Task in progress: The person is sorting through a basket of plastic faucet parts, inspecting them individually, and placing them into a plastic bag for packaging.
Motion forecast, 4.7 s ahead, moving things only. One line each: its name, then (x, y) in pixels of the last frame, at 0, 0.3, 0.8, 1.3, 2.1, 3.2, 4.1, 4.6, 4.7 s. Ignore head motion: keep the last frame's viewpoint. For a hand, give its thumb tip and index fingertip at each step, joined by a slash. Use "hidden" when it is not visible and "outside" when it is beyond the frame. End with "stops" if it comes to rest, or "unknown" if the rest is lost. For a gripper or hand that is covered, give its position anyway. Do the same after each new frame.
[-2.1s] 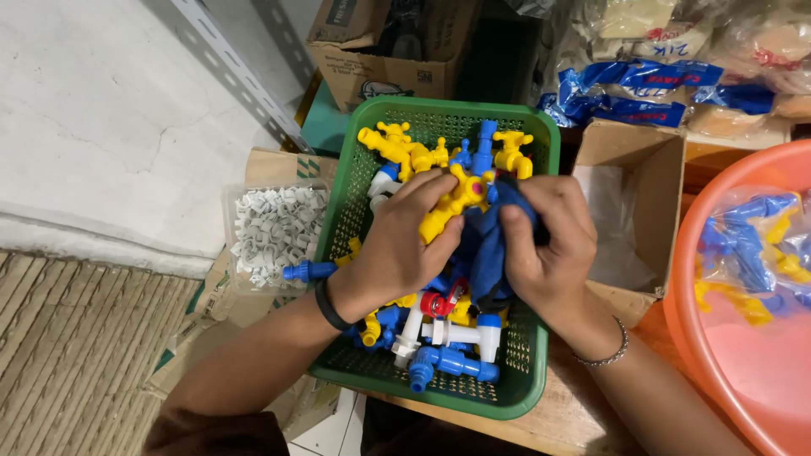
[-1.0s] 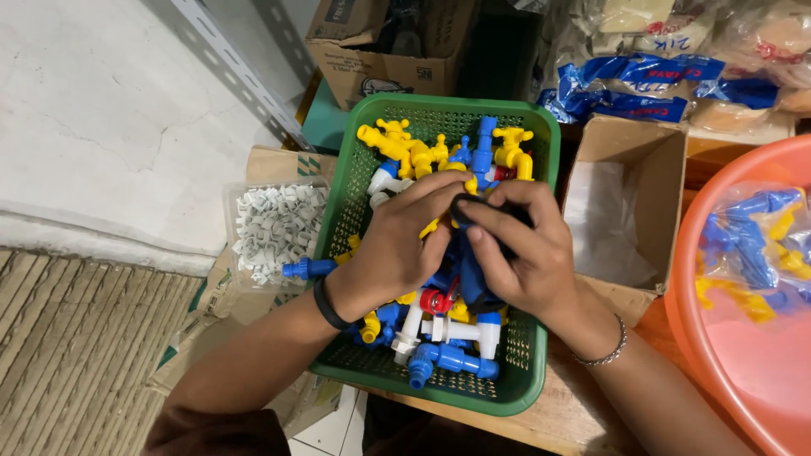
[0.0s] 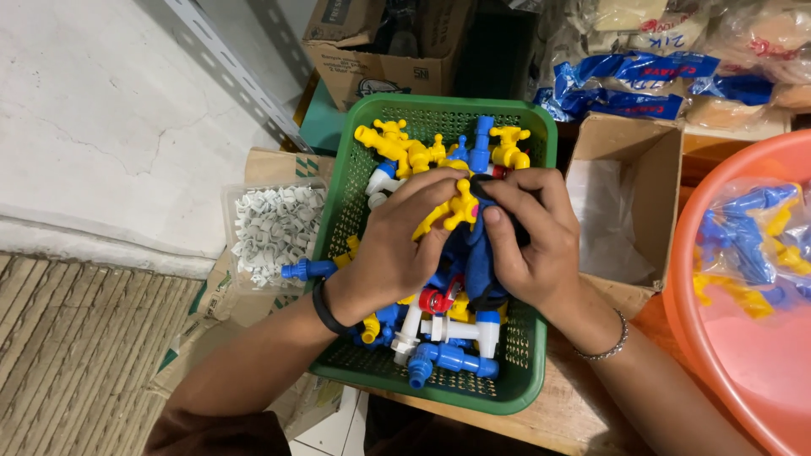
yellow plastic faucet: (454, 206) (467, 209) (461, 202) (456, 189) (463, 185) (466, 182) (473, 211) (462, 209) (459, 208)
dark blue cloth: (480, 251) (485, 251) (489, 246) (486, 240) (472, 250) (477, 249) (501, 236) (488, 238) (481, 242)
left hand: (449, 210)/(466, 184) (453, 217)/(475, 189) (456, 216)/(465, 191) (448, 201)/(466, 179) (444, 203)/(473, 202) (450, 197)/(458, 219) (461, 220)/(477, 178) (452, 218)/(467, 170) (449, 218)/(465, 167)
right hand: (496, 204)/(484, 182) (506, 196)/(482, 181) (496, 194)/(508, 177) (492, 201)/(498, 191) (468, 226)/(472, 212) (476, 219)/(482, 213) (523, 186)/(532, 184) (497, 200)/(511, 194) (487, 211)/(498, 203)

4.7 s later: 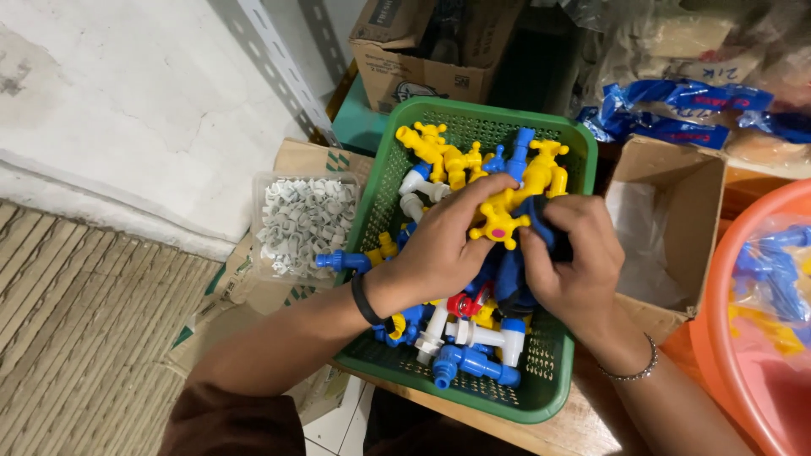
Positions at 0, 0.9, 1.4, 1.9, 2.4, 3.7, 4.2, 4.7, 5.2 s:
yellow plastic faucet: (502, 213) (508, 225) (507, 219) (506, 213) (509, 223) (507, 218) (501, 211) (499, 192) (502, 197)
left hand: (490, 222)/(512, 173) (477, 237)/(521, 190) (499, 229)/(517, 175) (495, 225)/(514, 176) (499, 236)/(516, 191) (513, 233)/(515, 213) (510, 224)/(508, 204) (495, 203)/(498, 229) (502, 208)/(501, 238)
right hand: (528, 218)/(540, 212) (563, 202)/(573, 195) (546, 213)/(555, 198) (526, 220)/(537, 217) (547, 206)/(561, 196) (551, 206)/(567, 193) (530, 219)/(539, 210) (512, 236)/(515, 227) (531, 216)/(540, 208)

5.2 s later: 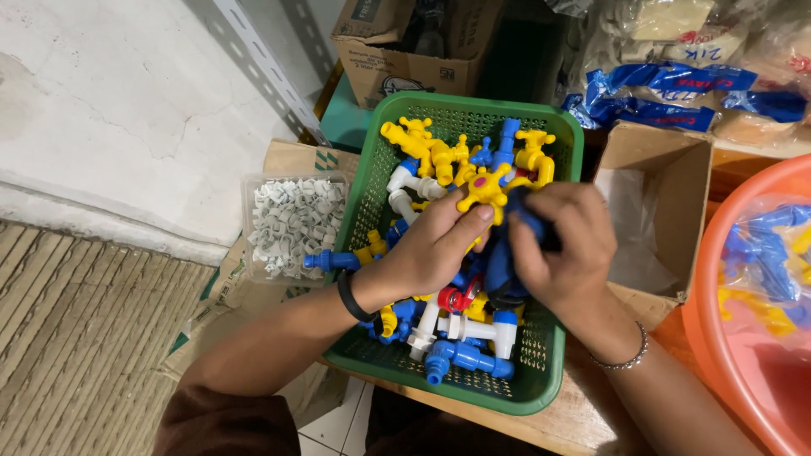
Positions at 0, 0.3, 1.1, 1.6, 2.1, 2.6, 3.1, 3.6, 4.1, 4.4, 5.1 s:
yellow plastic faucet: (487, 190) (491, 189) (497, 192) (497, 192) (497, 199) (496, 197) (491, 196) (493, 195) (488, 172) (491, 169) (491, 185)
left hand: (487, 201)/(488, 232) (486, 208)/(487, 229) (488, 202)/(512, 171) (492, 206)/(509, 191) (483, 206)/(512, 179) (479, 204)/(507, 176) (478, 200)/(500, 153) (501, 231)/(502, 165) (479, 194)/(485, 169) (478, 198)/(492, 209) (489, 211)/(484, 243)
right hand: (516, 208)/(525, 200) (508, 216)/(516, 209) (531, 221)/(541, 209) (514, 212)/(512, 211) (522, 213)/(519, 200) (524, 208)/(521, 194) (517, 212)/(517, 201) (530, 192)/(536, 174) (523, 218)/(522, 200) (516, 208)/(504, 188) (515, 210)/(517, 185)

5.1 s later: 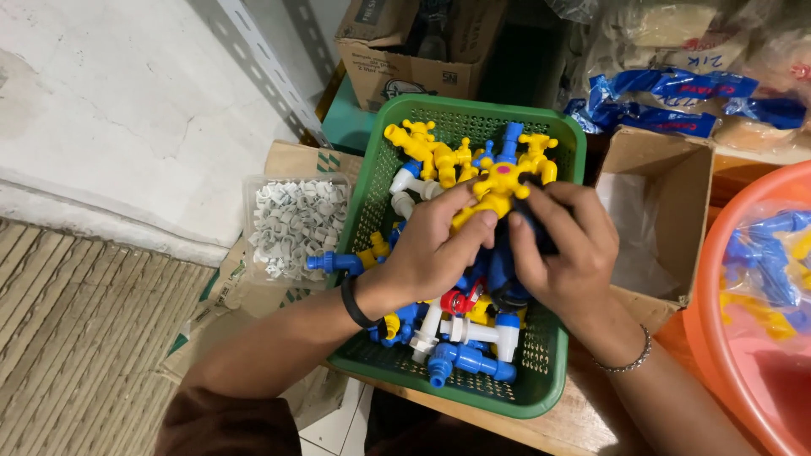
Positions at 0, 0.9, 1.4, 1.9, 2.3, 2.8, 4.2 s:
yellow plastic faucet: (497, 187) (504, 209) (498, 211) (502, 213) (494, 211) (475, 186) (484, 210)
left hand: (495, 213)/(489, 246) (490, 224)/(509, 180) (494, 227)/(508, 180) (494, 232)/(506, 178) (487, 223)/(502, 177) (469, 205)/(478, 154) (474, 219)/(494, 168)
right hand: (520, 212)/(522, 188) (529, 204)/(539, 192) (524, 213)/(532, 199) (537, 207)/(551, 188) (518, 208)/(528, 195) (491, 199)/(495, 186) (513, 196)/(517, 179)

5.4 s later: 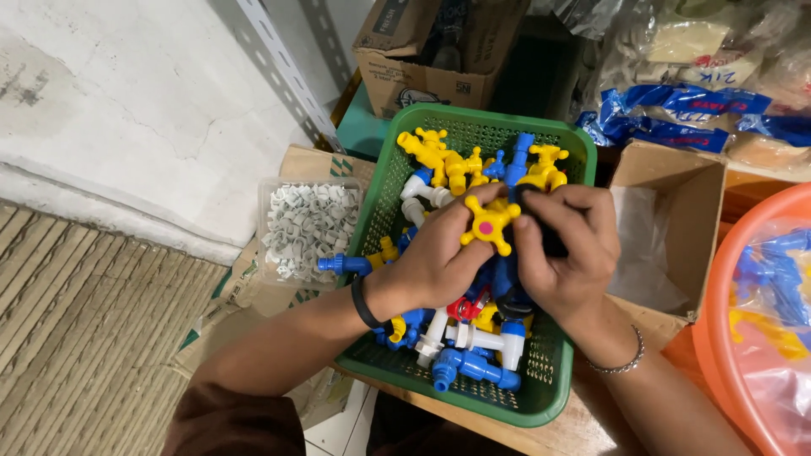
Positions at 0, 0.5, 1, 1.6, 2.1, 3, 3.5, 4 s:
yellow plastic faucet: (492, 219) (486, 201) (490, 193) (496, 191) (495, 195) (509, 186) (525, 197) (637, 203)
dark blue cloth: (509, 266) (500, 262) (500, 267) (497, 269) (505, 263) (504, 271) (519, 272) (539, 276)
left hand: (483, 232)/(503, 187) (487, 215)/(500, 196) (500, 205)/(506, 220) (501, 207)/(496, 236) (491, 212)/(481, 241) (505, 212)/(508, 172) (511, 216)/(520, 188) (602, 222)/(630, 177)
right hand: (523, 210)/(526, 194) (514, 216)/(516, 204) (502, 227)/(504, 214) (506, 226)/(505, 215) (529, 206)/(525, 193) (517, 204)/(518, 194) (550, 216)/(548, 203) (609, 237)/(613, 227)

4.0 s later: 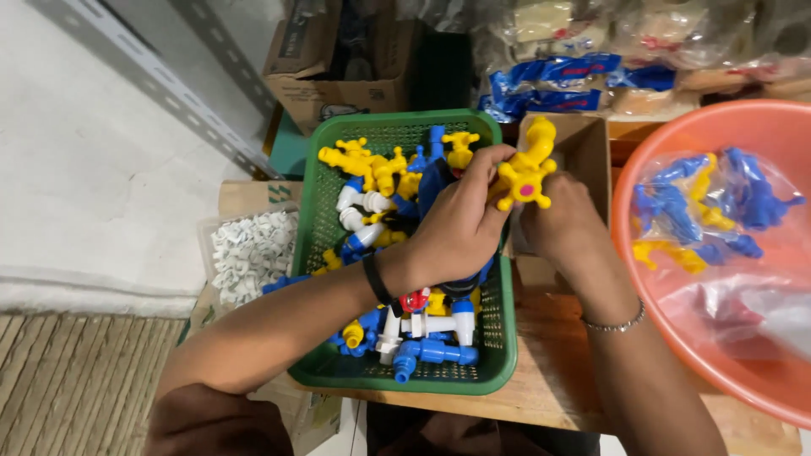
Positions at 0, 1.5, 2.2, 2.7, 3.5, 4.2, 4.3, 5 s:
yellow plastic faucet: (528, 167) (454, 135) (393, 146) (412, 160) (491, 106) (470, 129) stops
clear plastic bag: hidden (499, 128) (413, 233) (406, 259) (416, 215) (409, 220) (409, 220) (418, 226)
left hand: (505, 191)/(518, 146) (468, 162)/(447, 122) (409, 171)/(392, 125) (425, 189)/(411, 143) (392, 155)/(407, 161) (391, 161)/(396, 162) (391, 163)/(397, 164) (402, 170)/(403, 165)
right hand: (528, 202)/(532, 192) (470, 176)/(508, 106) (439, 146)/(444, 134) (400, 206)/(421, 157) (480, 129)/(502, 102) (467, 157)/(479, 118) stops

